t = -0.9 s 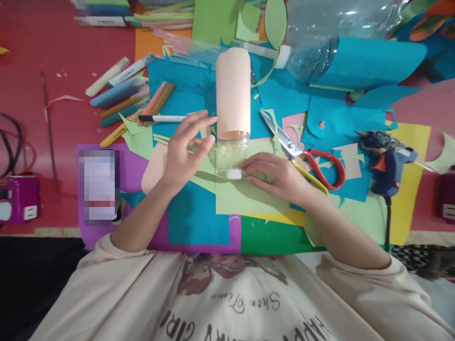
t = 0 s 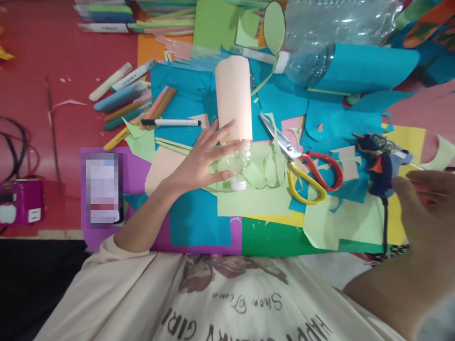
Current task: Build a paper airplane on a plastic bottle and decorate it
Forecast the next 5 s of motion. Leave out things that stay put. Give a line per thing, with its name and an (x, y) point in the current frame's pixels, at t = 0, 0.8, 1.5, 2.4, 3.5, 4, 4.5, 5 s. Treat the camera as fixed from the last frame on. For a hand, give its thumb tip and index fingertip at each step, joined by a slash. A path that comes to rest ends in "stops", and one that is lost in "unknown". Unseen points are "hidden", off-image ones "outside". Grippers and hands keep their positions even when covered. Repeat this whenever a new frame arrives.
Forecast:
small plastic bottle wrapped in peach paper: (235, 115) (235, 118) (224, 121) (237, 159) stops
blue hot glue gun: (385, 161) (442, 159) (370, 150) (316, 110) (312, 113) (321, 114) (292, 119) (302, 120)
left hand: (236, 177)/(248, 143) (243, 174)/(250, 141) (233, 187)/(239, 143) (247, 223)/(247, 185) (246, 219)/(241, 187) stops
right hand: (386, 177)/(400, 182) (401, 170)/(413, 171) (337, 167)/(334, 163) (291, 138)/(292, 145) (289, 141)/(296, 151) (294, 139)/(291, 146) (275, 142)/(279, 149) (282, 145)/(289, 152)

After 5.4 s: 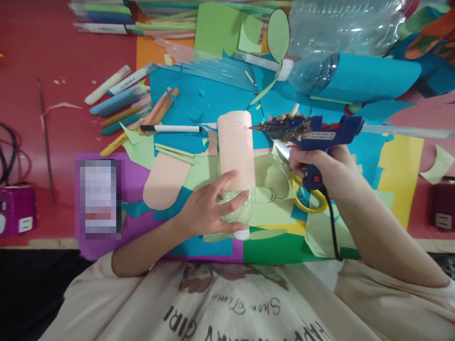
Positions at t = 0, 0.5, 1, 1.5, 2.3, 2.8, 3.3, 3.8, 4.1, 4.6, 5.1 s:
small plastic bottle wrapped in peach paper: (237, 167) (236, 166) (238, 165) (238, 163) (239, 143) (243, 143) (242, 182) (240, 183) (240, 183) (240, 182) (245, 177)
blue hot glue gun: (318, 135) (386, 149) (380, 165) stops
light green paper tail fin piece: (264, 194) (264, 194) (264, 194) (267, 188) (293, 177) (293, 176) (287, 155) (264, 140) (260, 140) (255, 139) (256, 128)
left hand: (248, 230)/(246, 195) (248, 231)/(245, 195) (246, 227)/(244, 193) (246, 224)/(244, 190) (247, 206)/(252, 162) (253, 204)/(260, 163) (255, 244)/(256, 201) (251, 245)/(252, 203) (251, 244)/(252, 203) (251, 243)/(252, 202) (252, 242)/(254, 188)
right hand: (292, 157)/(298, 165) (364, 151)/(367, 154) (374, 172)/(379, 183) (267, 193)/(267, 195) (299, 171)/(290, 170) (297, 170)/(291, 170) (288, 143)/(282, 151) (267, 125)/(261, 140) (262, 123)/(258, 140) (253, 124)/(252, 141) (257, 150)/(264, 120)

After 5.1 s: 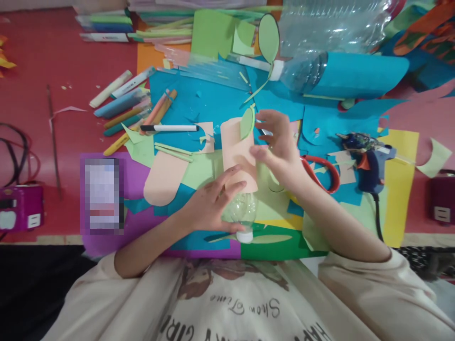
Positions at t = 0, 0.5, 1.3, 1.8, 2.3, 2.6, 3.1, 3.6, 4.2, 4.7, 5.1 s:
light green paper tail fin piece: (247, 124) (262, 124) (260, 126) (255, 124) (247, 129) (228, 131) (227, 125) (238, 123) (246, 125) (252, 124) (251, 123)
left hand: (247, 235)/(248, 183) (231, 171)/(229, 152) (242, 178)/(238, 153) (236, 175)/(243, 153) (238, 181)/(253, 163) (242, 185)/(231, 155) (244, 187)/(238, 145) (248, 187)/(247, 138) (249, 190)/(252, 149) (244, 183)/(257, 144) (242, 181)/(250, 140)
right hand: (249, 144)/(256, 117) (238, 159)/(243, 117) (249, 160)/(264, 117) (243, 160)/(279, 112) (265, 150)/(293, 115) (249, 160)/(263, 127) (246, 159)/(247, 130) (242, 161)/(242, 130) (247, 158)/(254, 123) (246, 160)/(262, 109) (245, 161)/(266, 114)

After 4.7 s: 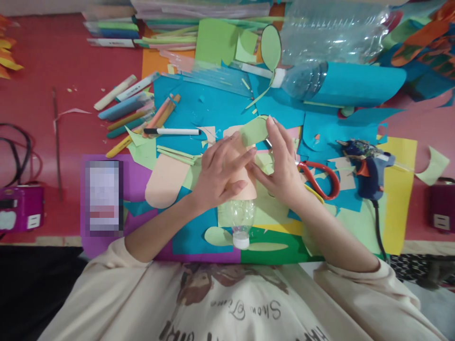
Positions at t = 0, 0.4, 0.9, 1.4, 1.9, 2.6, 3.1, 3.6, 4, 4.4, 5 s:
light green paper tail fin piece: (255, 131) (253, 130) (250, 132) (242, 133) (243, 134) (249, 132) (242, 131) (246, 134) stops
left hand: (246, 188)/(259, 150) (243, 186)/(252, 146) (250, 187)/(266, 144) (232, 176)/(237, 132) (231, 169)/(240, 140) (236, 171)/(244, 138) (236, 171)/(244, 141) (237, 169)/(243, 140) (236, 171)/(240, 137) (236, 170)/(241, 138) (236, 172)/(234, 132)
right hand: (248, 165)/(264, 117) (247, 166)/(269, 121) (248, 167)/(262, 125) (247, 166)/(266, 121) (247, 166)/(266, 123) (248, 167)/(272, 117) (240, 167)/(232, 142) (250, 165)/(246, 135) (248, 166)/(243, 140) (247, 165)/(240, 141) (249, 166)/(247, 135)

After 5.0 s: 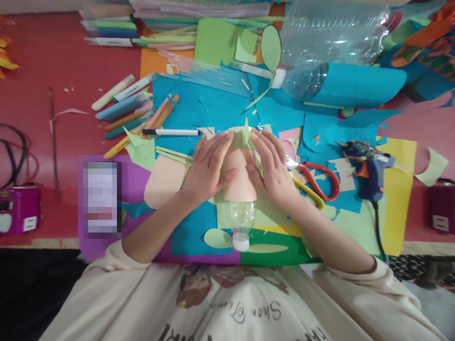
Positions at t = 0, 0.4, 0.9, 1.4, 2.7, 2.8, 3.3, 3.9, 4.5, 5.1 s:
small plastic bottle wrapped in peach paper: (240, 181) (240, 181) (240, 181) (240, 181) (240, 180) (240, 181) (240, 181) (251, 178) (234, 139) (234, 139)
light green paper tail fin piece: (245, 135) (239, 133) (232, 136) (247, 135) (240, 134) (239, 134) (239, 134) (263, 134) (234, 91) (234, 91)
left hand: (236, 174)/(234, 133) (235, 172)/(238, 139) (234, 171)/(235, 141) (234, 170)/(243, 139) (237, 171)/(238, 142) (237, 172)/(239, 142) (240, 174)/(234, 140) (255, 238)/(263, 210) (233, 185)/(247, 156) (231, 182)/(243, 156)
right hand: (248, 167)/(246, 136) (249, 165)/(239, 139) (249, 165)/(237, 139) (246, 167)/(241, 145) (247, 167)/(241, 134) (248, 167)/(242, 133) (246, 166)/(244, 133) (277, 144)/(280, 123) (273, 146)/(268, 123) (268, 156)/(263, 132)

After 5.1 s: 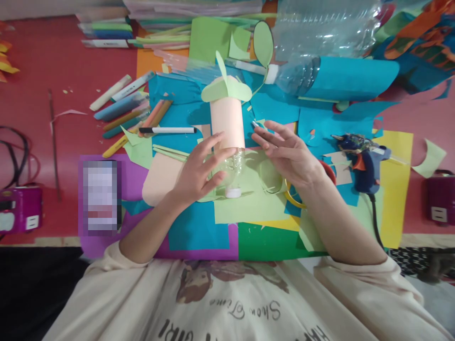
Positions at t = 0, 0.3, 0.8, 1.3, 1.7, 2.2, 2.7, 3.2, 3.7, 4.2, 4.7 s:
small plastic bottle wrapped in peach paper: (228, 134) (230, 135) (232, 135) (231, 134) (235, 133) (234, 133) (226, 115) stops
blue hot glue gun: (367, 160) (367, 160) (367, 160) (367, 160) (367, 160) (367, 160) (367, 160) (367, 160) (367, 160) (408, 158) (301, 188)
light green paper tail fin piece: (226, 87) (229, 87) (234, 86) (234, 86) (239, 87) (240, 85) (226, 71) stops
peach paper wing with green strip: (163, 178) (168, 185) (171, 182) (146, 127) (243, 170) (267, 127) (282, 193) (241, 205) (235, 202) (228, 196) (226, 195)
peach paper wing with green strip: hidden hidden hidden (169, 146) (179, 146) stops
left hand: (226, 176)/(237, 151) (189, 152)/(195, 145) (180, 155)/(173, 156) (144, 127)/(144, 118) (244, 177)/(252, 158) (244, 195)/(246, 184) (227, 167)/(238, 155) (248, 193)/(236, 202) (241, 188)/(217, 198) (233, 180)/(222, 194) (228, 177)/(239, 169)
right hand: (263, 151)/(257, 127) (254, 158)/(255, 143) (247, 163)/(239, 160) (239, 175)/(225, 162) (245, 178)/(236, 176) (292, 126)/(291, 134) (290, 155)/(285, 158) (243, 187)/(242, 184) (352, 180)/(374, 178) (375, 171)/(384, 171) (283, 199)/(278, 204)

